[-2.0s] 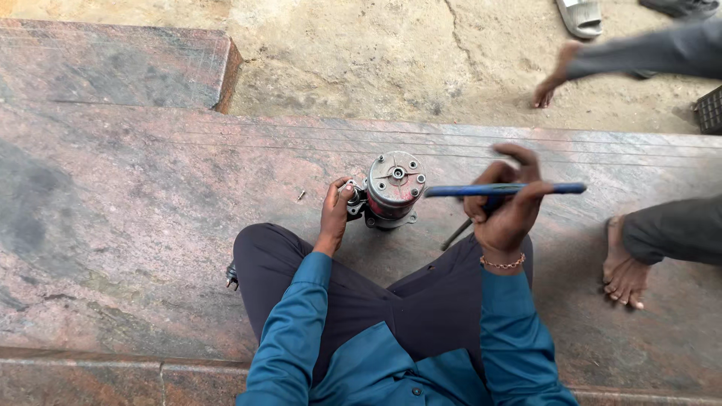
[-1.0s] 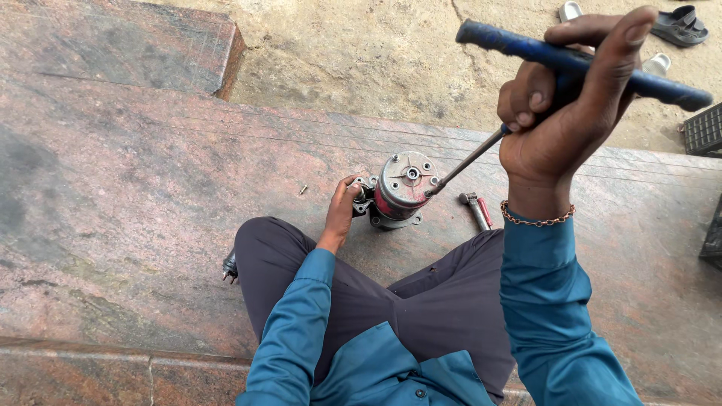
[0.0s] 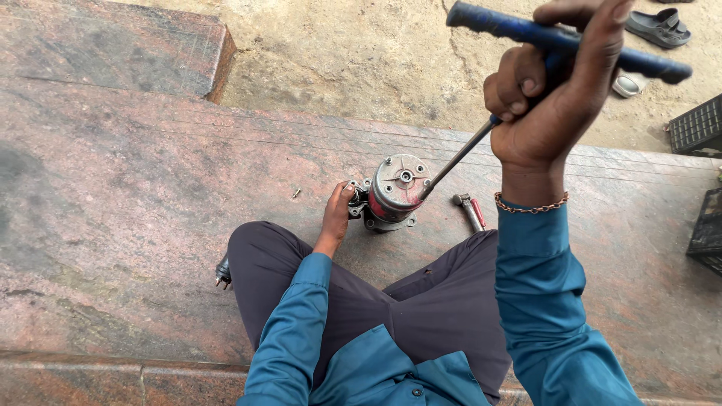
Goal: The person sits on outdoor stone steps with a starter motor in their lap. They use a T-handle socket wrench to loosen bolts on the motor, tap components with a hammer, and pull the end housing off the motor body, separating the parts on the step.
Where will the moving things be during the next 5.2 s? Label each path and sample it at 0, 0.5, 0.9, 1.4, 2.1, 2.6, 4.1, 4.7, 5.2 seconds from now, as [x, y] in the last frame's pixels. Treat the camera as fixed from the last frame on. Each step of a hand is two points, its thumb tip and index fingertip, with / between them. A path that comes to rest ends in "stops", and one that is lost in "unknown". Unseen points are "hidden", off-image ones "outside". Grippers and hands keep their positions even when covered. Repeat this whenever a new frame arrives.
blue T-handle socket wrench: [510, 107] [513, 112] [507, 115] [520, 124] [495, 131] [500, 115] [480, 109] [463, 115] [446, 119]
starter motor body: [386, 210] [385, 209] [385, 209] [383, 207] [387, 209] [389, 209] [402, 216] stops
left hand: [350, 185]/[356, 185] [350, 185]/[357, 184] [349, 186]/[356, 183] [347, 185]/[355, 182] [383, 221]/[367, 174] [431, 224]/[421, 153] [426, 196]/[439, 166] [432, 187]/[444, 171] [438, 185]/[441, 163]
right hand: [631, 47]/[545, 48] [624, 44]/[558, 74] [613, 39]/[547, 55] [674, 38]/[580, 51] [461, 143]/[525, 73] [450, 104]/[515, 77] [521, 32]/[468, 74] [463, 123]/[454, 110] [442, 139]/[446, 112]

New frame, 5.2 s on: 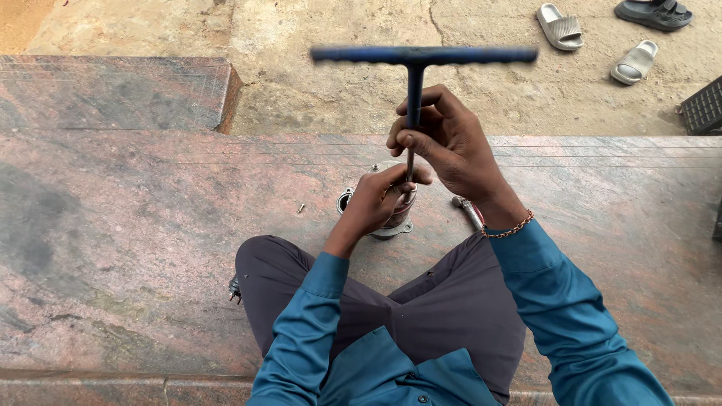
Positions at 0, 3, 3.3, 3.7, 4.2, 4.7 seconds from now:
blue T-handle socket wrench: [413, 122] hidden [374, 88] [387, 85] [401, 75] [385, 81]
left hand: [419, 185]/[421, 164] [411, 187]/[388, 165] [412, 188]/[389, 165] [409, 186]/[386, 164] [407, 187]/[387, 163] [410, 191]/[396, 164]

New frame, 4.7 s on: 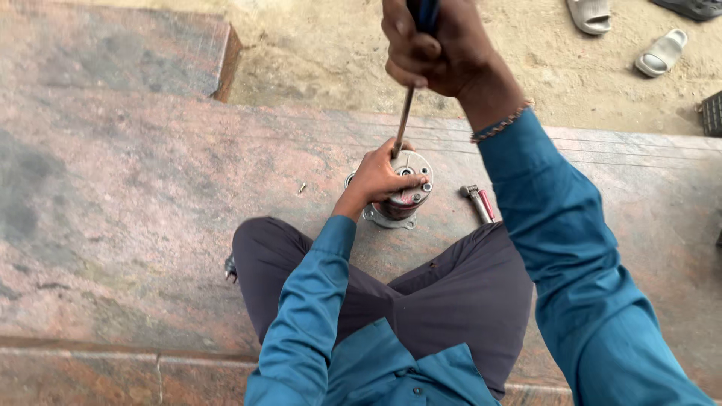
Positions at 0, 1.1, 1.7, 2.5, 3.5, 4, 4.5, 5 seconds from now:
blue T-handle socket wrench: [415, 62] [409, 80] [414, 72] [408, 77] [564, 101] [503, 241] [502, 233] [497, 231]
left hand: [422, 182]/[409, 151] [417, 145]/[386, 119] [416, 144]/[392, 105] [418, 133]/[391, 122] [391, 164]/[405, 145] [398, 161]/[405, 155] [419, 203]/[426, 191] [430, 195]/[419, 191]
right hand: outside/[419, 38] [459, 35]/[388, 52] [455, 44]/[402, 54] [390, 82]/[390, 64] [568, 100]/[556, 85] [507, 237]/[498, 230] [504, 228]/[494, 223] [499, 226]/[490, 222]

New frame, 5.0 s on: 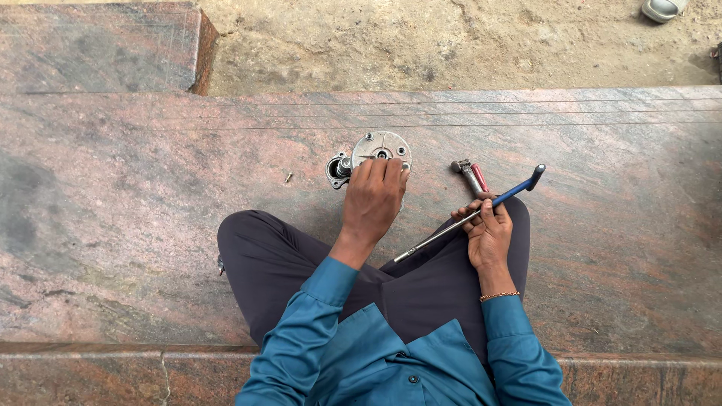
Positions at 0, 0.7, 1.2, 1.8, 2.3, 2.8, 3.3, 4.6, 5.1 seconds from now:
blue T-handle socket wrench: [487, 205] [479, 206] [478, 207] [479, 207] [478, 206] [476, 208] [476, 208] [489, 201] [436, 184]
starter motor body: [346, 173] [346, 173] [346, 173] [346, 173] [346, 173] [346, 173] [346, 173] [369, 197] [358, 201]
left hand: [409, 174]/[397, 171] [404, 158]/[394, 165] [397, 183]/[398, 168] [341, 154]/[337, 149] [294, 190]/[291, 187] [311, 165]/[313, 159] [393, 160]/[368, 134] [407, 198]/[361, 137] [407, 198]/[362, 142]
right hand: [488, 200]/[479, 197] [481, 200]/[472, 195] [478, 200]/[469, 196] [478, 201]/[469, 198] [478, 202]/[468, 198] [475, 201]/[466, 197] [474, 201]/[465, 197] [501, 190]/[487, 179] [434, 175]/[435, 167]

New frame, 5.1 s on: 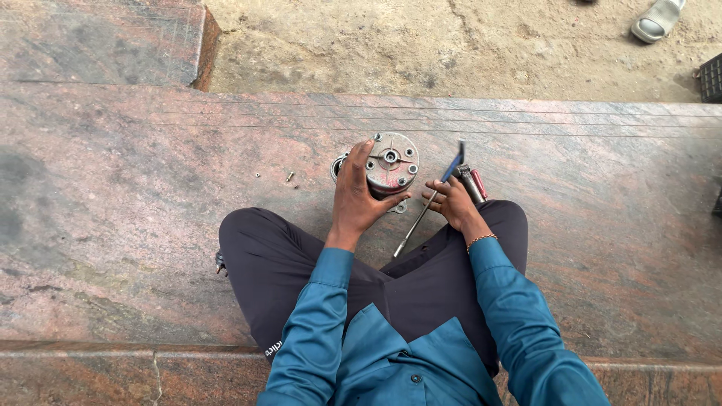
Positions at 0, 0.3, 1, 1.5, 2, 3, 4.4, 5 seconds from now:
blue T-handle socket wrench: [438, 188] [418, 189] stops
metal-handled hammer: [470, 186] [470, 186] [468, 180] [475, 175] [491, 140] [427, 237] [432, 231] [439, 229]
left hand: [411, 200]/[370, 144] [411, 201]/[371, 145] [411, 201]/[372, 147] [407, 197]/[371, 147] [409, 196]/[370, 144] [403, 200]/[365, 145] [401, 202]/[369, 156] [400, 205]/[368, 161]
right hand: [434, 179]/[435, 171] [450, 174]/[451, 163] [468, 177]/[475, 173] [477, 175]/[487, 171] [488, 144]/[504, 124] [423, 213]/[420, 205] [424, 212]/[427, 190] [428, 213]/[428, 189]

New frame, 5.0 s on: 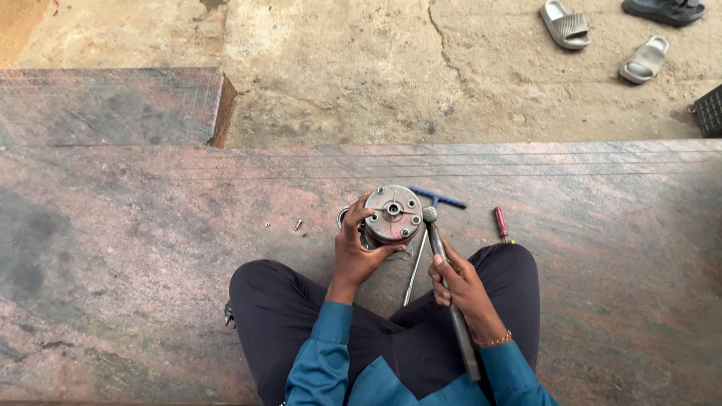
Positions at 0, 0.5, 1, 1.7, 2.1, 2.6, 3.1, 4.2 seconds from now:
metal-handled hammer: [446, 276] [459, 284] [449, 300] [447, 300] [446, 298] [440, 286] [435, 268] [444, 277]
round motor end cap: [393, 212] [422, 187] [303, 207] [288, 235] [281, 234] [273, 224] [264, 226] [274, 226]
starter motor body: [382, 244] [387, 229] stops
left hand: [406, 253]/[371, 211] [429, 237]/[398, 186] [316, 242]/[277, 203] [279, 245]/[296, 208] [280, 253]/[281, 203] [283, 237]/[263, 201] [272, 237]/[242, 212] [292, 233]/[267, 201]
right hand: [434, 259]/[433, 234] [449, 260]/[449, 232] [440, 277]/[438, 261] [435, 277]/[435, 261] [434, 278]/[433, 262] [432, 277]/[429, 264] [425, 265]/[429, 253] [436, 275]/[436, 253]

